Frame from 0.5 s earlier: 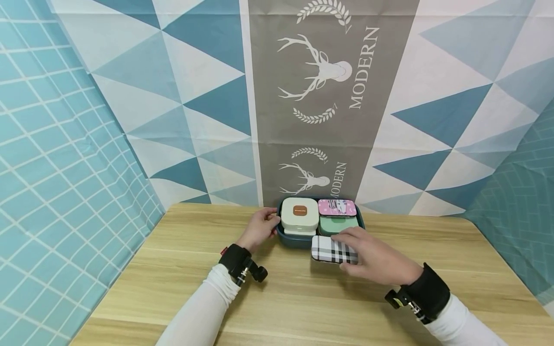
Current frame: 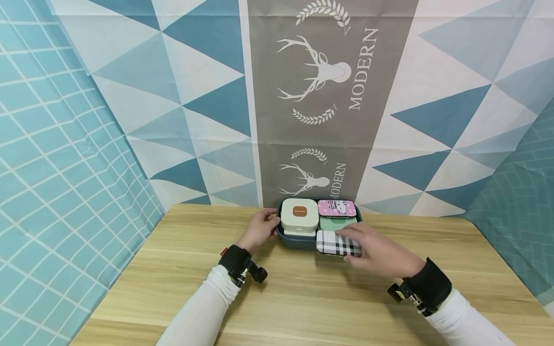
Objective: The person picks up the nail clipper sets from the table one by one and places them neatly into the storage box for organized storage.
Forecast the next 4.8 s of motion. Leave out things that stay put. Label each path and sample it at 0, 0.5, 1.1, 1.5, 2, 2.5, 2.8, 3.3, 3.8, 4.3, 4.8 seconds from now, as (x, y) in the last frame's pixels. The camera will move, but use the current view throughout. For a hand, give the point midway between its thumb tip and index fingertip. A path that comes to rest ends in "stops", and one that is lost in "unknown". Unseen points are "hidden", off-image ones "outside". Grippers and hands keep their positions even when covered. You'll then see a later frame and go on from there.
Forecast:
black and white plaid nail clipper case: (338, 243) (341, 236) (341, 230) stops
right hand: (337, 247) (340, 240) (340, 234) (341, 232) stops

